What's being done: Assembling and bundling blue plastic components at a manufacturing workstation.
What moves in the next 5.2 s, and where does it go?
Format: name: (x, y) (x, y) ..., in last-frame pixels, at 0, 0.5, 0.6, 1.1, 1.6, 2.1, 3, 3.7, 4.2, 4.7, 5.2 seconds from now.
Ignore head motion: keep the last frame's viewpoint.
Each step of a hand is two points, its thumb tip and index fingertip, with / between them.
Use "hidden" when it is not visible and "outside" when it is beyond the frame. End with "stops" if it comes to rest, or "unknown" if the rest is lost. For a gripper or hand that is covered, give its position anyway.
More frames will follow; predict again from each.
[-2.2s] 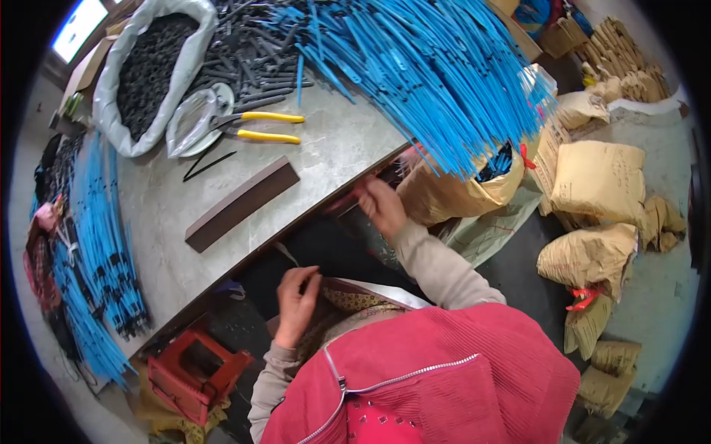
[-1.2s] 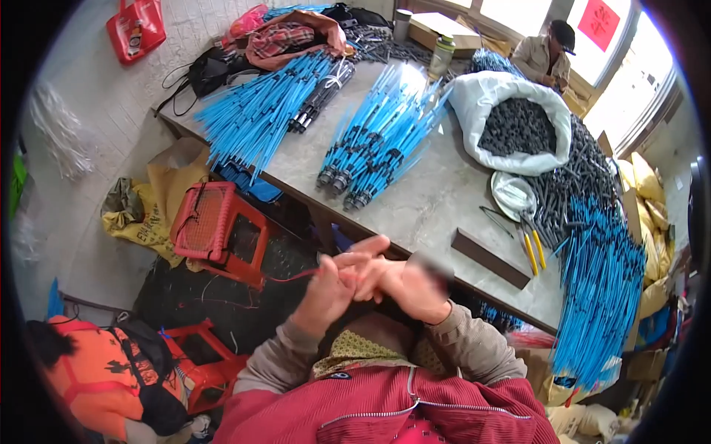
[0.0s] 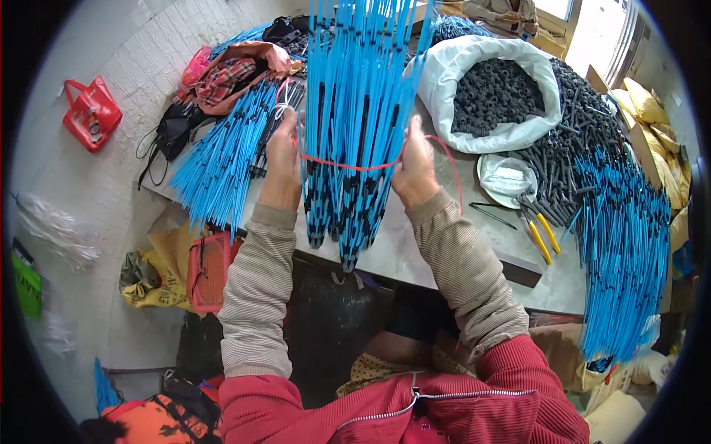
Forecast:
bundle of blue plastic ribs with black fittings: (353, 128) (368, 142) (385, 134) (402, 218) (393, 385) (402, 414) (396, 406) (408, 408) (396, 411) (382, 350) (397, 370)
red plastic tying string: (353, 168) (381, 227) (393, 215) (428, 300) (495, 347) (484, 337) (481, 324) (449, 356) (453, 368) (434, 370) (442, 368)
left hand: (288, 109)/(308, 109) (310, 128)/(341, 115) (344, 105)/(361, 104) (352, 211)/(404, 189) (430, 334)/(435, 350) (461, 346)/(454, 363) (465, 337)/(470, 332) (415, 317)/(419, 329) (402, 385)/(398, 384) (415, 386)/(418, 386) (448, 403)/(449, 401)
right hand: (414, 120)/(387, 120) (434, 99)/(398, 109) (462, 86)/(420, 91) (515, 150)/(457, 155) (482, 353)/(460, 352) (475, 345)/(453, 335) (458, 339)/(450, 349) (489, 350)/(480, 360) (468, 381)/(461, 384) (428, 330)/(431, 330) (446, 340)/(439, 346)

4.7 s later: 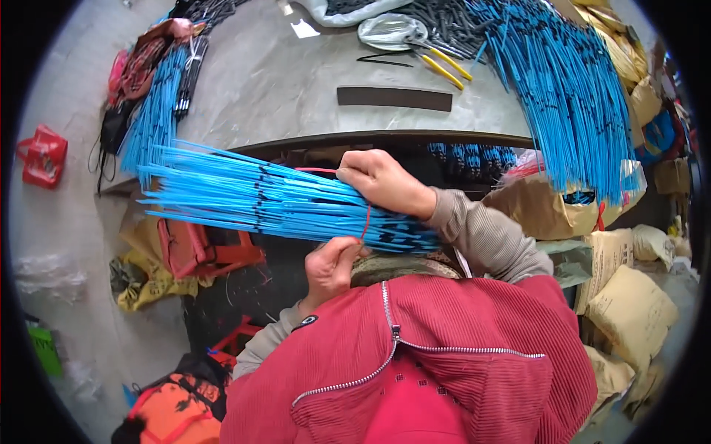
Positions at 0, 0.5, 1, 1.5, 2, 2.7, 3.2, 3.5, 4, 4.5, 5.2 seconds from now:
bundle of blue plastic ribs with black fittings: (298, 203) (335, 236) (344, 238) (349, 236) (342, 232) (342, 226) (347, 221) (349, 223) (346, 224) (346, 223) (346, 232)
red plastic tying string: (368, 220) (385, 225) (389, 241) (389, 234) (385, 236) (389, 232) (387, 229) (397, 232) (387, 234) (386, 234) (396, 224)
left hand: (355, 246)/(360, 246) (404, 264)/(404, 259) (386, 211)/(389, 213) (411, 177)/(413, 182) (390, 220)/(387, 218) (397, 243)/(396, 221) (383, 216)/(378, 213) (395, 231)/(391, 226) (387, 230)/(385, 228) (385, 223)/(389, 217) (406, 250)/(411, 257)
right hand: (339, 173)/(348, 177) (383, 197)/(379, 206) (404, 202)/(399, 213) (397, 214)/(391, 230) (396, 209)/(389, 227) (394, 215)/(394, 232) (393, 207)/(390, 213) (403, 210)/(401, 217) (405, 226)/(400, 216) (402, 222)/(399, 213) (398, 206)/(406, 204)

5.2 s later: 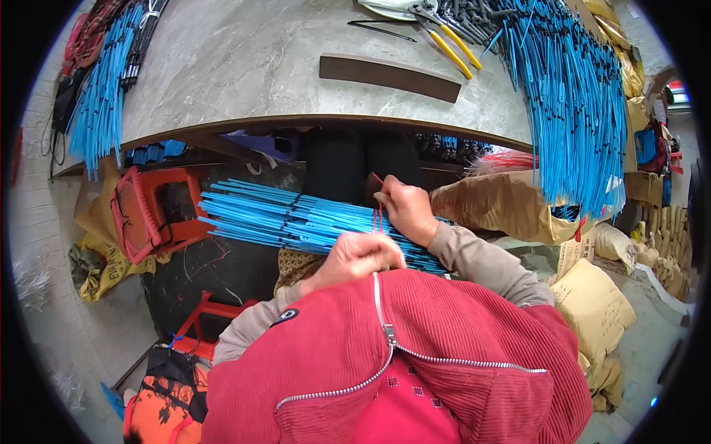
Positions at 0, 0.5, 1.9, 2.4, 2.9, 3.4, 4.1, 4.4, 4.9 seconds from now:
bundle of blue plastic ribs with black fittings: (320, 225) (316, 228) (314, 234) (312, 243) (314, 245) (309, 241) (320, 239) stops
red plastic tying string: (378, 220) (374, 216) (363, 237) (361, 244) (364, 246) (362, 249) (361, 243) stops
left hand: (391, 255)/(397, 263) (418, 245)/(419, 255) (393, 291)/(393, 297) (381, 304)/(383, 310) (373, 211)/(383, 201) (364, 238)/(368, 236) (368, 224)/(369, 222) (362, 223)/(362, 220) (357, 227)/(358, 219)
right hand: (378, 195)/(387, 193) (369, 205)/(377, 202) (360, 215)/(372, 208) (359, 217)/(368, 216) (359, 216)/(367, 212) (359, 213)/(370, 212) (367, 220)/(374, 211) (377, 221)/(378, 211) (369, 239)/(373, 236)

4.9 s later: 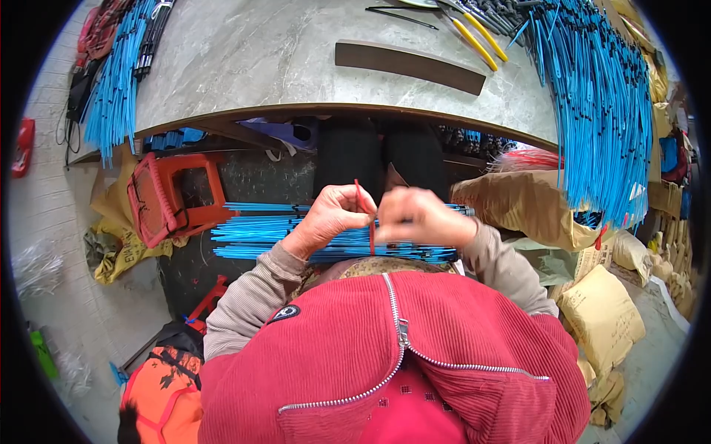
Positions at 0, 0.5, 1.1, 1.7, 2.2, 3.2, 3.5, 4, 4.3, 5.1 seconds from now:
bundle of blue plastic ribs with black fittings: (333, 235) (328, 232) (328, 232) (326, 226) (250, 102) outside outside outside outside outside
red plastic tying string: (372, 235) (372, 231) (371, 232) (375, 231) (365, 189) outside outside outside outside (428, 43)
left hand: (371, 221)/(373, 213) (368, 207)/(366, 204) (368, 207)/(363, 204) (357, 249)/(352, 245) (352, 266)/(347, 254) (339, 222)/(340, 221) (338, 222)/(338, 221) (340, 219)/(339, 218) (338, 218)/(338, 218) (221, 59)/(189, 51)
right hand: (383, 235)/(387, 231) (376, 209)/(375, 209) (379, 207)/(377, 207) (358, 214)/(373, 206) (359, 178)/(331, 122) outside outside outside outside (438, 58)/(464, 2)

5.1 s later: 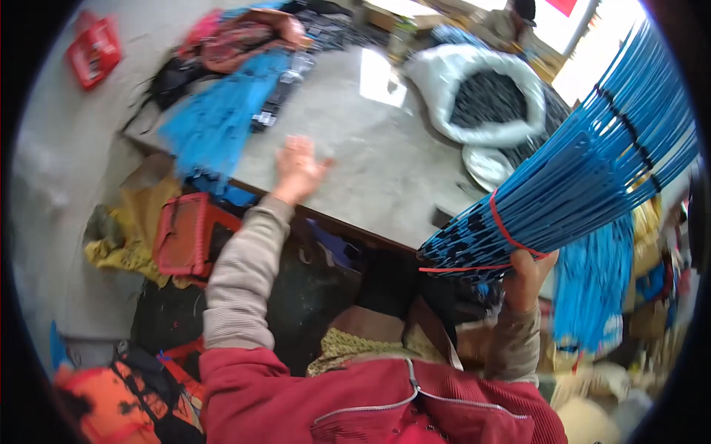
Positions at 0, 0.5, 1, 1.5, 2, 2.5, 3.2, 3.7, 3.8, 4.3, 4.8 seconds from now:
bundle of blue plastic ribs with black fittings: (561, 191) (566, 310) (477, 375) (468, 327) hidden hidden hidden hidden hidden hidden hidden
red plastic tying string: (507, 236) (517, 394) (473, 411) (471, 331) hidden hidden hidden hidden hidden hidden hidden
left hand: (330, 163)/(304, 136) (255, 187)/(231, 176) (334, 254)/(324, 238) (364, 268)/(349, 254) (351, 290)/(347, 277) (326, 310)/(322, 296) (285, 311)/(281, 297) (302, 304)/(301, 289) (322, 295)/(323, 281) (373, 266)/(358, 252) (366, 267)/(354, 243)
right hand: (512, 248)/(528, 214) (514, 394)/(532, 366) (474, 415)/(475, 403) (468, 336)/(472, 328) (424, 249)/(427, 244) (416, 222)/(417, 220) (393, 212)/(392, 214) (398, 220)/(396, 223) (405, 230)/(403, 234) (421, 314)/(419, 318) (422, 317)/(419, 320)

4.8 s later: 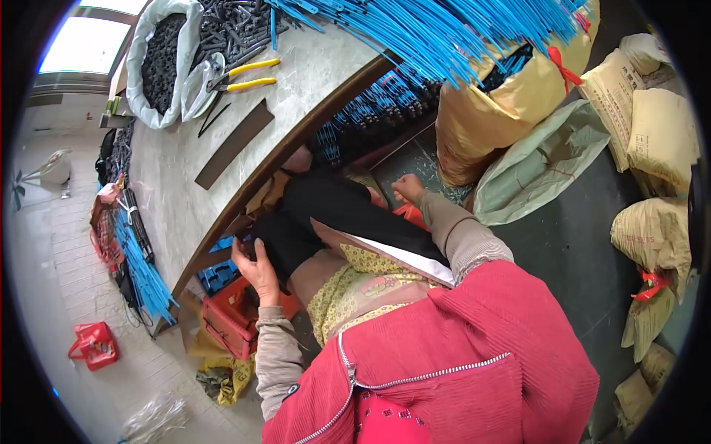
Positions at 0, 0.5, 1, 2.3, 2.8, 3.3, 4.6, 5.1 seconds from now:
left hand: (257, 242)/(238, 239) (277, 270)/(264, 266) (292, 282)/(279, 277) (303, 270)/(302, 263) (297, 271)/(294, 265) (290, 263)/(281, 254) (294, 261)/(286, 252) (301, 282)/(287, 274)
right hand: (391, 186)/(393, 190) (425, 182)/(427, 184) (439, 191)/(444, 192) (448, 197)/(452, 201) (439, 201)/(444, 206) (417, 144)/(424, 115) (357, 160)/(351, 140) (352, 225)/(351, 198)

